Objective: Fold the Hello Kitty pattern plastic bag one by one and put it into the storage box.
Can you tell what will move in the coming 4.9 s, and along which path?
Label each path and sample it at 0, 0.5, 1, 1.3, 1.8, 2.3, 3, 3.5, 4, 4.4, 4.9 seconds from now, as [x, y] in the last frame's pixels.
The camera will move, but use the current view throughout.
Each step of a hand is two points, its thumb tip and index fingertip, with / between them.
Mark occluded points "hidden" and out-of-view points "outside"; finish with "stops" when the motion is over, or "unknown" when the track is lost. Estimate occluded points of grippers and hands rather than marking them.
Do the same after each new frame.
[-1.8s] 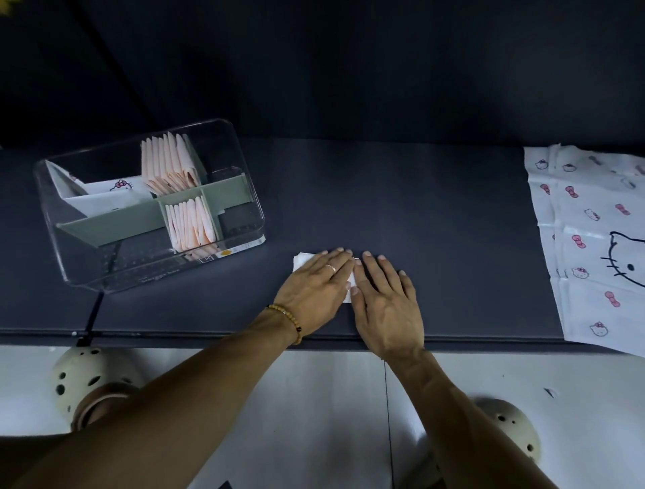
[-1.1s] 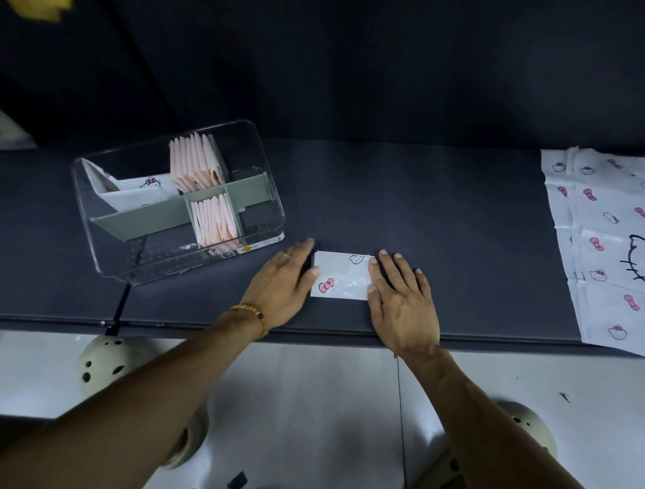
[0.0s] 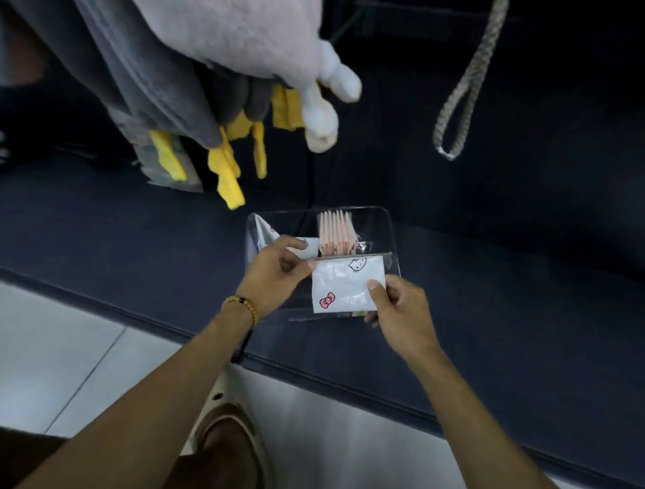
folded Hello Kitty plastic bag: [349, 283] [311, 241] [273, 235] [273, 235] [279, 229] stops
Hello Kitty plastic bag: outside outside outside outside outside outside outside [535, 347] [517, 387] [495, 376] [498, 376]
left hand: [312, 262]/[306, 251] [253, 244]/[245, 245] [250, 239]/[250, 243] [235, 241]/[237, 240] [341, 283]/[348, 282] [583, 374]/[589, 371] outside/[644, 404] [487, 356]/[473, 333] [480, 382]/[480, 383] [478, 349]/[476, 353] [463, 339]/[447, 333]
right hand: [373, 281]/[362, 289] [325, 239]/[320, 244] [267, 228]/[268, 243] [272, 224]/[266, 236] [464, 260]/[451, 256] outside outside [615, 458]/[584, 425] [602, 407]/[613, 414] [614, 439]/[631, 460] [633, 426]/[644, 448]

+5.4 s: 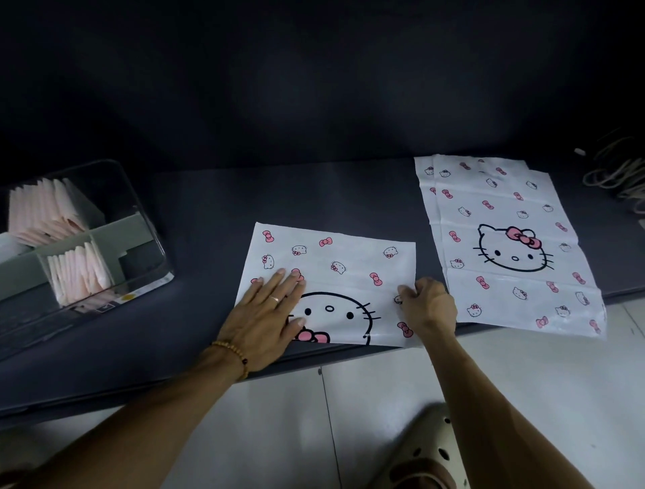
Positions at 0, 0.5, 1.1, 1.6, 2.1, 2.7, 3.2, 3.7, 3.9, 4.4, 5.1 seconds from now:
Hello Kitty plastic bag: [331, 288] [330, 288] [330, 288] [330, 278] [307, 281] [312, 288] [313, 291] [313, 291] [312, 293] [312, 288] [277, 282]
left hand: [301, 315]/[299, 277] [301, 316]/[297, 279] [303, 315]/[301, 278] [288, 307]/[302, 277] [249, 274]/[224, 291] [235, 268]/[214, 273] [252, 303]/[259, 270] [260, 315]/[254, 269] [261, 313]/[255, 269] [264, 324]/[262, 293] [239, 330]/[236, 330]
right hand: [407, 287]/[413, 298] [311, 313]/[317, 282] [379, 343]/[379, 323] [373, 324]/[387, 300] [384, 302]/[378, 299] [381, 267]/[388, 277] [379, 267]/[393, 274] [280, 295]/[288, 262] [328, 288]/[340, 257] [325, 300]/[330, 291] [282, 319]/[292, 340]

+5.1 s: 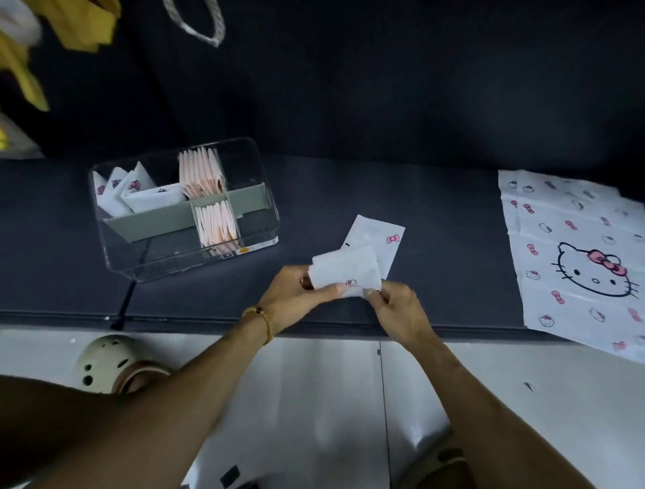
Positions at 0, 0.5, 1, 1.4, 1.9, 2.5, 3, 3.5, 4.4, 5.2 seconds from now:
Hello Kitty plastic bag: [355, 263] [349, 269] [354, 274] [371, 275] [362, 276] [360, 289] [340, 295] [341, 289] [341, 287] [337, 285]
left hand: [342, 287]/[339, 287] [331, 272]/[320, 283] [343, 290]/[347, 257] [355, 283]/[352, 250] [387, 288]/[399, 262] [337, 281]/[354, 249] [352, 349]/[337, 306] [319, 275]/[301, 294] [353, 288]/[360, 261] [315, 271]/[313, 246]
right hand: [368, 290]/[377, 308] [370, 275]/[375, 286] [375, 275]/[380, 280] [389, 291]/[400, 274] [396, 299]/[405, 275] [374, 320]/[389, 296] [362, 326]/[363, 310] [359, 288]/[370, 305] [362, 294]/[364, 268] [362, 293]/[364, 271]

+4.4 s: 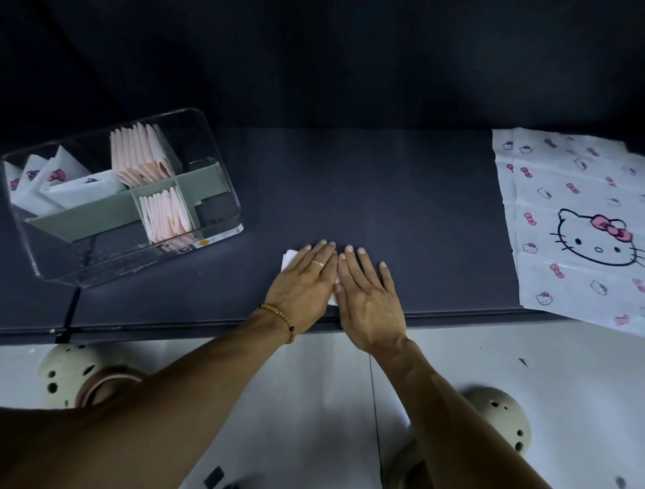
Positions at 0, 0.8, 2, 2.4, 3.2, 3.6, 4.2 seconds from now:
Hello Kitty plastic bag: [314, 279] [311, 277] [167, 193] [122, 164] [83, 176] [76, 165] [76, 165]
Hello Kitty plastic bag: [586, 234] [586, 234] [586, 234] [586, 234] [586, 234] [586, 234] [633, 234]
left hand: [330, 277]/[337, 246] [284, 262]/[283, 233] [97, 186]/[77, 183] [34, 185]/[35, 185] outside/[2, 183] [188, 208]/[193, 196] [431, 230]/[444, 227]
right hand: [339, 284]/[342, 254] [340, 283]/[343, 256] [159, 174]/[154, 192] [116, 145]/[100, 148] [53, 158]/[49, 165] [307, 153]/[292, 152] [546, 280]/[563, 269]

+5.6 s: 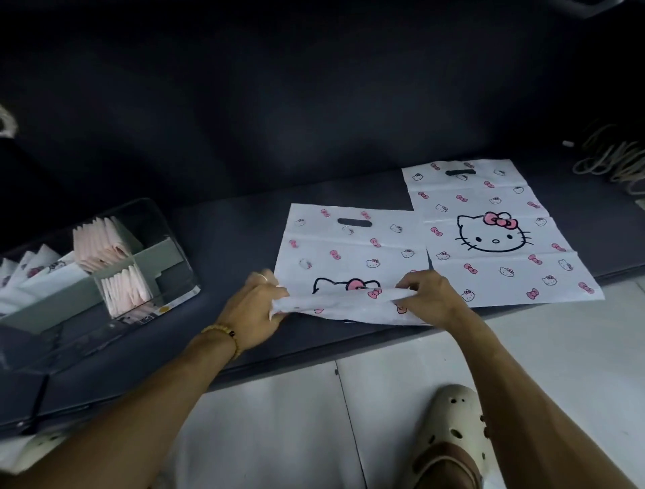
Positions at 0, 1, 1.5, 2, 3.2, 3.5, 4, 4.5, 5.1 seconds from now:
Hello Kitty plastic bag: [351, 270] [314, 273] [309, 273] [309, 267] [307, 264] [308, 264] [296, 303] [294, 297] [291, 294]
left hand: [290, 309]/[286, 308] [256, 275]/[243, 283] [298, 310]/[295, 282] [302, 307]/[293, 275] [308, 316]/[302, 280] [290, 309]/[299, 281] [246, 307]/[240, 314] [242, 299]/[218, 287] [267, 321]/[262, 284]
right hand: [395, 303]/[395, 298] [393, 272]/[397, 280] [389, 270]/[395, 275] [393, 270]/[403, 270] [350, 295]/[356, 295] [371, 294]/[364, 290] [377, 291]/[389, 304] [370, 283]/[381, 295] [264, 303]/[268, 280]

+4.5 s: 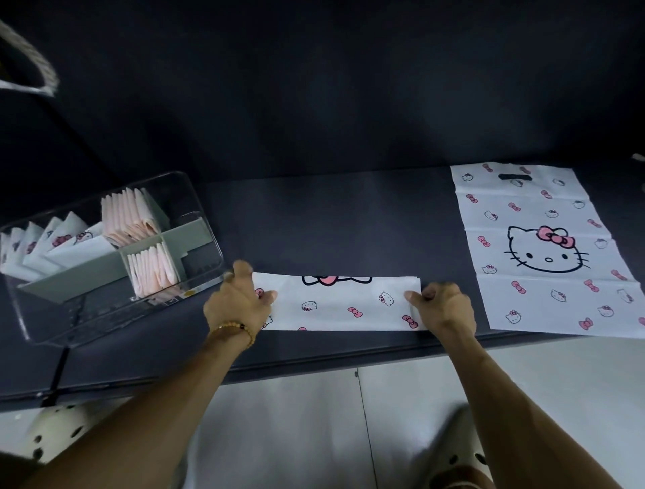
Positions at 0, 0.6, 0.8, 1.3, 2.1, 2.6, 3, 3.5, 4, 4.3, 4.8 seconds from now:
Hello Kitty plastic bag: [337, 302] [339, 304] [339, 305] [340, 307] [328, 291] [326, 295] [336, 313] [324, 313] [333, 313] [319, 318] [296, 332]
left hand: [271, 291]/[247, 275] [297, 319]/[294, 277] [299, 326]/[293, 279] [303, 327]/[303, 289] [308, 333]/[310, 326] [308, 309]/[302, 314] [332, 327]/[336, 290] [346, 328]/[360, 294] [317, 316]/[318, 277] [291, 306]/[305, 278] [283, 382]/[284, 345]
right hand: [408, 290]/[419, 304] [295, 299]/[300, 274] [301, 307]/[303, 278] [406, 304]/[417, 277] [345, 319]/[361, 339] [353, 303]/[352, 309] [360, 295]/[362, 285] [352, 332]/[370, 297] [352, 334]/[369, 297] [344, 357]/[358, 326] [325, 378]/[314, 338]

